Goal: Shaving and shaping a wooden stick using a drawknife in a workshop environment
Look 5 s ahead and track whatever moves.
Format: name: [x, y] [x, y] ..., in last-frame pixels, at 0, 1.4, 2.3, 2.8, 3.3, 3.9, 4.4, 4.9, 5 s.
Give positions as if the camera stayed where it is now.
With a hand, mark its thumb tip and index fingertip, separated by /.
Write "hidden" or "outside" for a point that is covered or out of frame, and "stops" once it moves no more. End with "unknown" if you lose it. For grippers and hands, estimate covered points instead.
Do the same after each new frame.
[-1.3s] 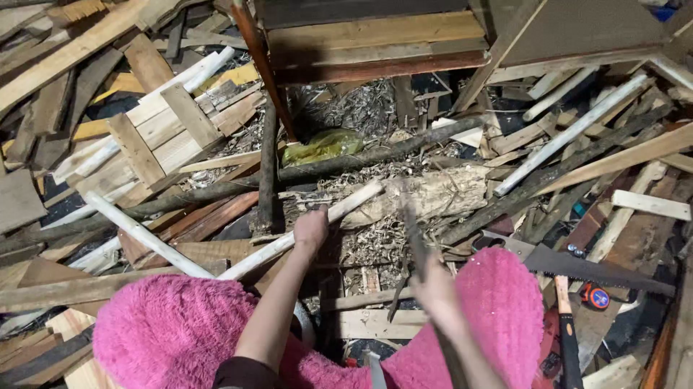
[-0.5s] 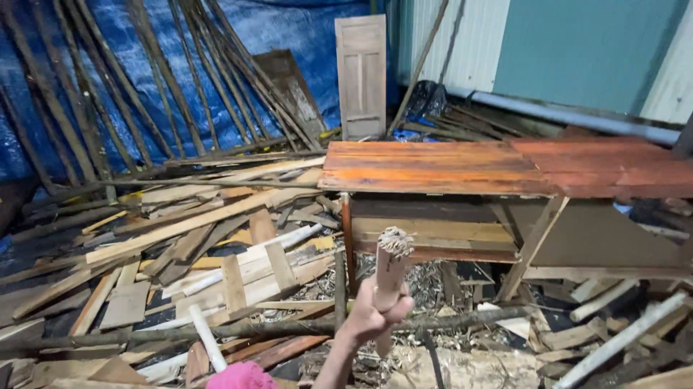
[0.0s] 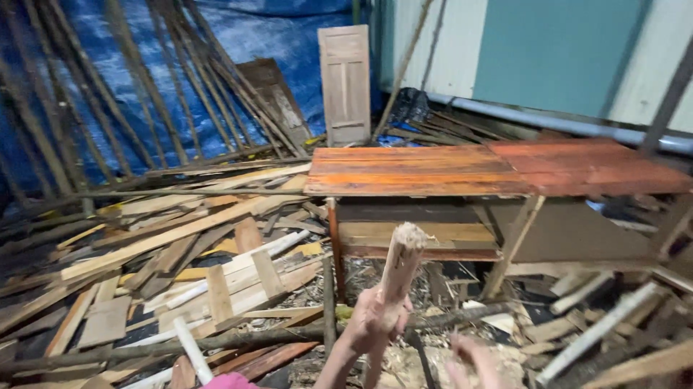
pale peeled wooden stick: [388, 313] [375, 329] [321, 347] [323, 386] outside [325, 382] outside stops
long-handled hooked knife: [424, 367] [424, 367] outside outside outside outside outside outside outside
left hand: [384, 300]/[410, 304] [407, 315]/[403, 320] [372, 328]/[361, 311] [375, 367]/[362, 354] [376, 371]/[364, 353] [376, 364]/[363, 365] [374, 366]/[364, 366] stops

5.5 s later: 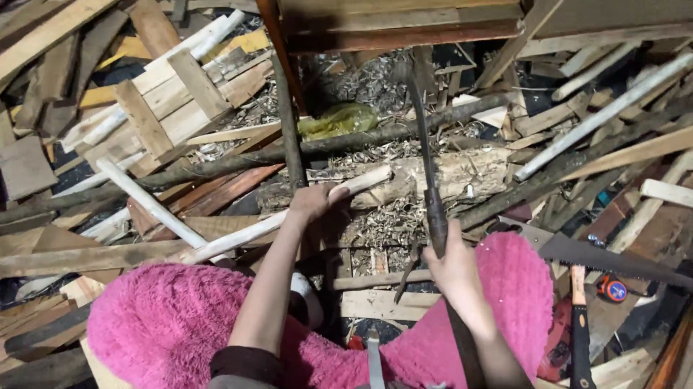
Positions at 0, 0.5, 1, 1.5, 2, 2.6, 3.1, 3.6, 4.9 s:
pale peeled wooden stick: [285, 217] [289, 208] [291, 210] [289, 212] [292, 217] [293, 211] [291, 211] [291, 226] [305, 203]
long-handled hooked knife: [437, 227] [439, 223] [445, 222] [442, 221] [430, 235] [440, 215] [433, 221] [422, 244] [433, 275]
left hand: [345, 189]/[337, 197] [344, 186]/[339, 190] [345, 187]/[339, 190] [345, 188]/[338, 192] [345, 190]/[338, 193] [343, 191]/[338, 190] [343, 189]/[337, 188] [341, 195]/[336, 195] [336, 210]/[346, 189]
right hand: [428, 250]/[436, 236] [423, 250]/[436, 228] [432, 247]/[438, 233] [427, 247]/[437, 230] [419, 252]/[429, 234] [422, 245]/[436, 221] [419, 248]/[430, 229] [411, 258]/[422, 243] [462, 263]/[469, 252]

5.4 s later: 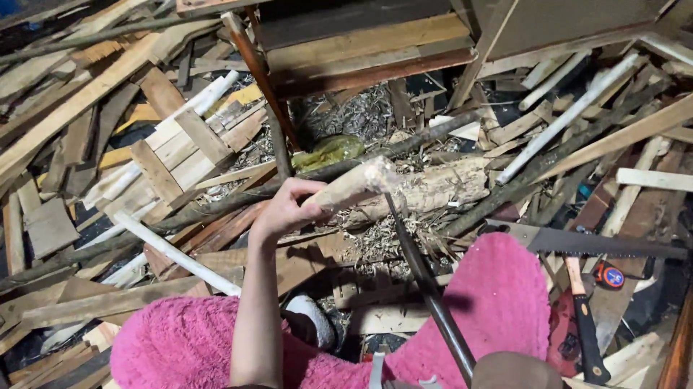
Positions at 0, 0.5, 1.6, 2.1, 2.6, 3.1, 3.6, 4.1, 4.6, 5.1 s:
pale peeled wooden stick: [309, 209] [310, 202] [288, 251] [283, 251] [286, 247] [285, 244] [286, 183] [331, 206] [331, 198] [300, 194]
long-handled hooked knife: [421, 276] [421, 276] [406, 268] [403, 264] [406, 259] [401, 254] [418, 254] [420, 251] [418, 256] [425, 256]
left hand: [326, 211]/[332, 204] [314, 196]/[316, 206] [334, 224]/[323, 230] [332, 226]/[319, 234] [331, 220]/[324, 232] [329, 218]/[322, 228] [298, 155]/[304, 174] [324, 131]/[332, 124] [334, 115]/[338, 142] [222, 127]/[261, 171]

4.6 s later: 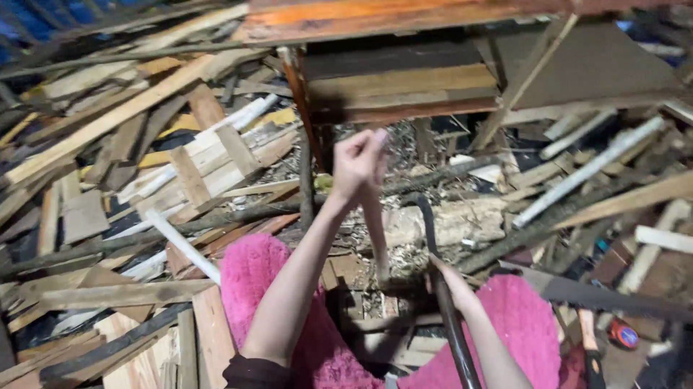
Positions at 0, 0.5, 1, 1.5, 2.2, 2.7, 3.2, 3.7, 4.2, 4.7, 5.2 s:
pale peeled wooden stick: [371, 211] [351, 200] [348, 193] [354, 198] [358, 202] [368, 210] [373, 202] [376, 205] [372, 199] [365, 201] [366, 203]
long-handled hooked knife: [440, 286] [448, 288] [416, 256] [413, 287] [409, 287] [408, 293] [417, 293] [426, 279] stops
left hand: [383, 139]/[383, 162] [296, 137]/[320, 177] [320, 161]/[276, 112] [328, 174]/[280, 128] [323, 169]/[272, 124] [325, 169]/[291, 143] [336, 171]/[299, 146] [337, 173]/[298, 148] [333, 165]/[291, 144] [318, 162]/[292, 163] [320, 164]/[298, 164]
right hand: [432, 264]/[424, 273] [438, 259]/[434, 264] [411, 268]/[395, 271] [411, 304]/[400, 310] [408, 297]/[402, 293] [406, 294]/[398, 301] [413, 303]/[405, 303] [418, 281]/[415, 290] [429, 273]/[429, 290] [418, 278]/[414, 291] [428, 281]/[423, 292]

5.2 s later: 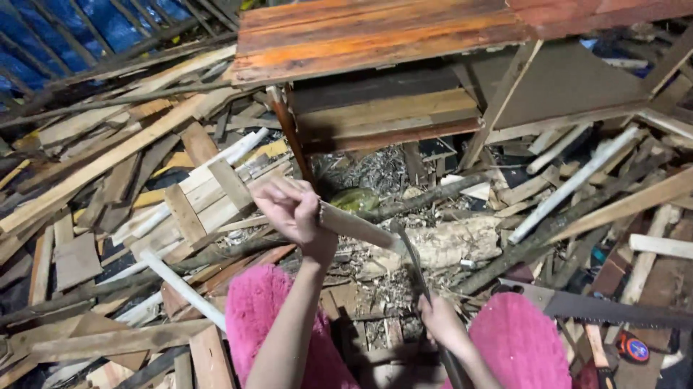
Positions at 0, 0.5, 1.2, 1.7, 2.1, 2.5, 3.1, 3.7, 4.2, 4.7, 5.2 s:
pale peeled wooden stick: [352, 226] [356, 213] [349, 224] [346, 222] [353, 220] [356, 225] [359, 228] [345, 210] [339, 212] [349, 219] [359, 225]
long-handled hooked knife: [426, 297] [418, 294] [413, 301] [414, 303] [408, 308] [418, 326] [422, 315] [412, 301] [407, 302] [420, 307] [410, 325]
left hand: [305, 191]/[283, 191] [312, 191]/[303, 198] [298, 192]/[276, 195] [303, 193]/[282, 196] [309, 196]/[289, 201] [317, 197]/[297, 200] [316, 196]/[294, 197] [299, 189]/[281, 193] [288, 187]/[271, 190] [286, 180]/[279, 183] [302, 194]/[289, 196]
right hand: [422, 298]/[419, 310] [410, 305]/[408, 320] [409, 304]/[405, 309] [409, 308]/[404, 322] [403, 324]/[396, 335] [411, 340]/[404, 353] [416, 324]/[411, 336] [407, 309]/[403, 315] [404, 303]/[403, 302] [416, 303]/[409, 308] [407, 333]/[402, 336]

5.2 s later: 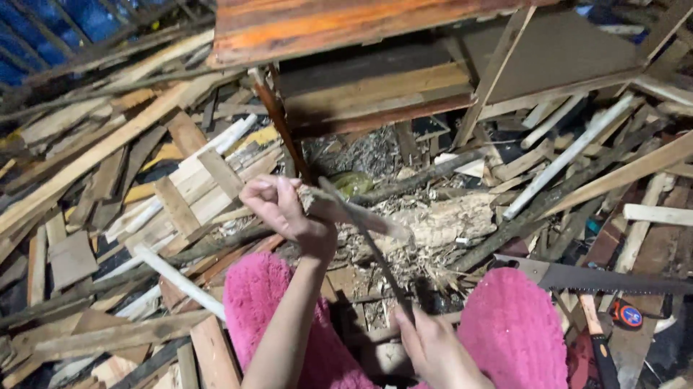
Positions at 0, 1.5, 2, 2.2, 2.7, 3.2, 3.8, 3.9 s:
pale peeled wooden stick: [346, 213] [346, 217] [341, 205] [334, 204] [334, 204] [323, 203] [290, 183] [287, 184]
long-handled hooked knife: [406, 310] [423, 288] [411, 280] [414, 284] [421, 279] [435, 283] [425, 279] [423, 282]
left hand: [285, 183]/[271, 187] [308, 190]/[285, 176] [273, 158]/[256, 162] [260, 152]/[245, 163] [273, 161]/[256, 163] [247, 151]/[235, 158] [241, 150]/[245, 151] [239, 148]/[250, 157]
right hand: [403, 318]/[398, 321] [417, 288]/[419, 303] [404, 282]/[402, 292] [402, 274]/[401, 282] [413, 273]/[413, 282] [425, 271]/[426, 282] [420, 273]/[423, 271] [419, 275]/[422, 271]

